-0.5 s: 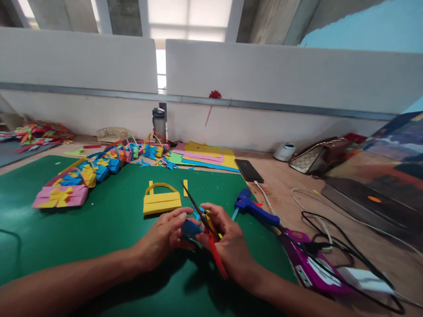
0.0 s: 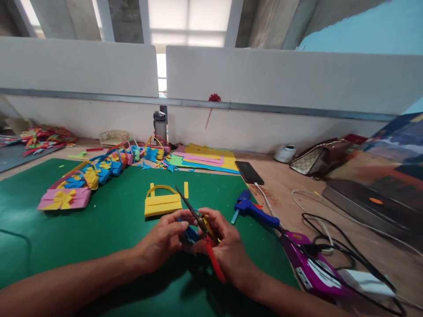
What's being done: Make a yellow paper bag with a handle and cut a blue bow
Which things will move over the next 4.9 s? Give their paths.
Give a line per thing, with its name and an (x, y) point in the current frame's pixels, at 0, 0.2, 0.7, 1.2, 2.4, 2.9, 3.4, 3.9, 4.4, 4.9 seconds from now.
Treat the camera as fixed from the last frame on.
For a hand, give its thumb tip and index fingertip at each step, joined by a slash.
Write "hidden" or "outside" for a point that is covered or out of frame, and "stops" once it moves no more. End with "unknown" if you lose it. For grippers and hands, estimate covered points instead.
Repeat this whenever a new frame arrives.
red and yellow handled scissors: (204, 232) (207, 230) (213, 220) (212, 226) (218, 211) (228, 202) (229, 201) (224, 203) (223, 208) (222, 214)
blue paper bow cutout: (192, 233) (191, 232) (192, 232) (193, 228) (189, 222) (196, 210) (198, 205) (194, 212) (197, 224) (196, 220)
left hand: (192, 222)/(197, 216) (191, 223)/(199, 216) (190, 221)/(198, 214) (191, 227)/(200, 215) (191, 220)/(189, 222) (183, 203)/(175, 211) (176, 193)/(180, 205) (192, 225)/(189, 195) (194, 239)/(196, 209) (201, 232)/(204, 214)
right hand: (190, 242)/(194, 211) (192, 236)/(196, 209) (194, 228)/(203, 205) (198, 228)/(201, 204) (202, 221)/(209, 200) (212, 210)/(218, 192) (216, 203)/(219, 191) (210, 210)/(216, 196) (206, 212)/(214, 198) (199, 225)/(212, 205)

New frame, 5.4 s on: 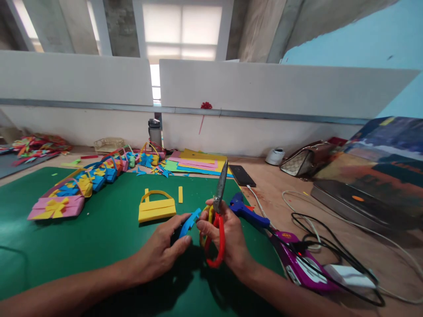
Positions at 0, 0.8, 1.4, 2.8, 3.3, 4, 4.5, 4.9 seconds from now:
red and yellow handled scissors: (216, 214) (216, 209) (216, 210) (219, 206) (217, 202) (217, 202) (221, 203) (214, 207)
blue paper bow cutout: (190, 223) (188, 216) (187, 218) (188, 213) (191, 219) (189, 218) (188, 224) (185, 208)
left hand: (190, 236)/(197, 216) (182, 229)/(187, 206) (184, 223)/(192, 213) (185, 209)/(184, 209) (191, 213)/(187, 214) (192, 214)/(192, 212) (189, 220)/(193, 216) (188, 204)/(188, 203)
right hand: (195, 219)/(207, 204) (200, 215)/(209, 201) (199, 216)/(207, 202) (205, 210)/(213, 199) (200, 206)/(211, 195) (201, 205)/(211, 195) (205, 204)/(215, 195) (198, 212)/(206, 200)

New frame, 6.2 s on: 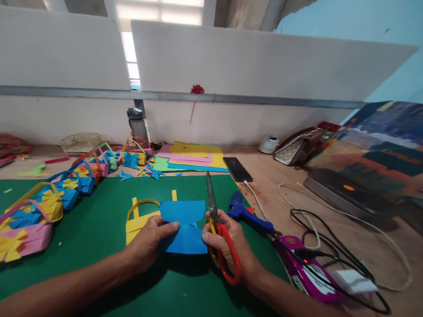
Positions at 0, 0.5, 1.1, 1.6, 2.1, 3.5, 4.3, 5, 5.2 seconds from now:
red and yellow handled scissors: (215, 223) (212, 231) (203, 229) (217, 227) hidden (237, 223) (230, 216) (242, 244) (237, 251)
blue paper bow cutout: (184, 225) (175, 212) (157, 195) (156, 188) (170, 180) (188, 230) (192, 216) (177, 193) (175, 194)
left hand: (182, 221)/(184, 222) (174, 210)/(170, 225) (156, 195)/(156, 205) (156, 189)/(155, 185) (168, 183)/(166, 181) (184, 213)/(181, 198) (190, 212)/(186, 213) (172, 191)/(169, 189) (171, 193)/(168, 189)
right hand: (201, 234)/(207, 216) (195, 234)/(202, 224) (198, 239)/(193, 228) (219, 227)/(205, 224) unknown

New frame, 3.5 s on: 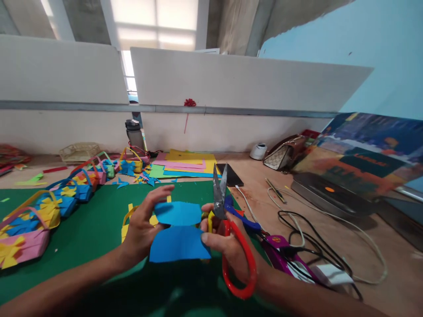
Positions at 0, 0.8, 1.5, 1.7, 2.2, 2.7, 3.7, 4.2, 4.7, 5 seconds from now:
red and yellow handled scissors: (222, 220) (216, 214) (229, 242) (223, 247) (219, 245) (220, 247) (220, 244) stops
blue paper bow cutout: (178, 228) (183, 216) (169, 196) (168, 197) (170, 201) stops
left hand: (175, 212)/(172, 199) (181, 213)/(178, 215) (165, 194)/(163, 192) (165, 196)/(161, 193) (168, 199)/(166, 196) (170, 201)/(168, 197) (170, 198)/(169, 194) (171, 198)/(169, 195) (172, 197)/(168, 197) (171, 197)/(167, 198)
right hand: (201, 234)/(202, 208) (196, 220)/(201, 202) (221, 251)/(215, 249) (223, 261)/(213, 257) (218, 271)/(218, 260) (211, 270)/(220, 262) (212, 263)/(220, 258) (213, 262)/(224, 258) (216, 262)/(227, 257) (219, 268)/(226, 258)

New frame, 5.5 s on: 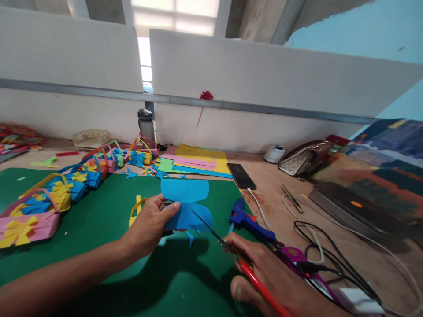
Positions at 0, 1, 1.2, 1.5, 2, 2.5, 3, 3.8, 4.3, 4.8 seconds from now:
blue paper bow cutout: (186, 203) (187, 204) (187, 204) (187, 205) (187, 206) (187, 206) (187, 205) (182, 216) (176, 207) (176, 187)
left hand: (187, 200)/(183, 200) (187, 201)/(185, 201) (187, 202)/(184, 202) (187, 202)/(184, 202) (187, 202)/(183, 204) (186, 203)/(184, 204) (187, 203)/(184, 204) (174, 215)/(173, 218) (172, 206)/(169, 210) (179, 188)/(175, 188)
right hand: (226, 282)/(230, 264) (224, 268)/(239, 265) (224, 267)/(238, 267) (225, 267)/(239, 268) (223, 275)/(235, 268) (223, 267)/(235, 268) (224, 267)/(237, 268) (226, 271)/(232, 265) (230, 274)/(237, 257) (236, 269)/(216, 255)

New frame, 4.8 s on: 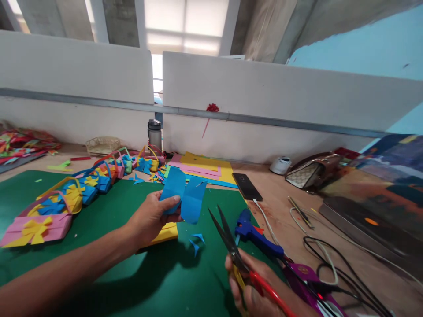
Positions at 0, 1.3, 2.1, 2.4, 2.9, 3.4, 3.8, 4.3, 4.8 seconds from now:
red and yellow handled scissors: (238, 259) (225, 261) (225, 261) (224, 260) (224, 256) stops
left hand: (186, 196)/(182, 196) (181, 198)/(180, 197) (182, 199)/(181, 198) (183, 198)/(180, 200) (184, 197)/(178, 202) (185, 197)/(180, 201) (185, 197)/(180, 201) (185, 197)/(179, 201) (187, 200)/(180, 206)
right hand: (243, 281)/(222, 268) (213, 273)/(214, 267) (213, 273)/(215, 268) (212, 271)/(217, 270) (213, 267)/(216, 267) (213, 267)/(214, 265) (213, 269)/(216, 268) (214, 268)/(222, 272) (211, 277)/(221, 270)

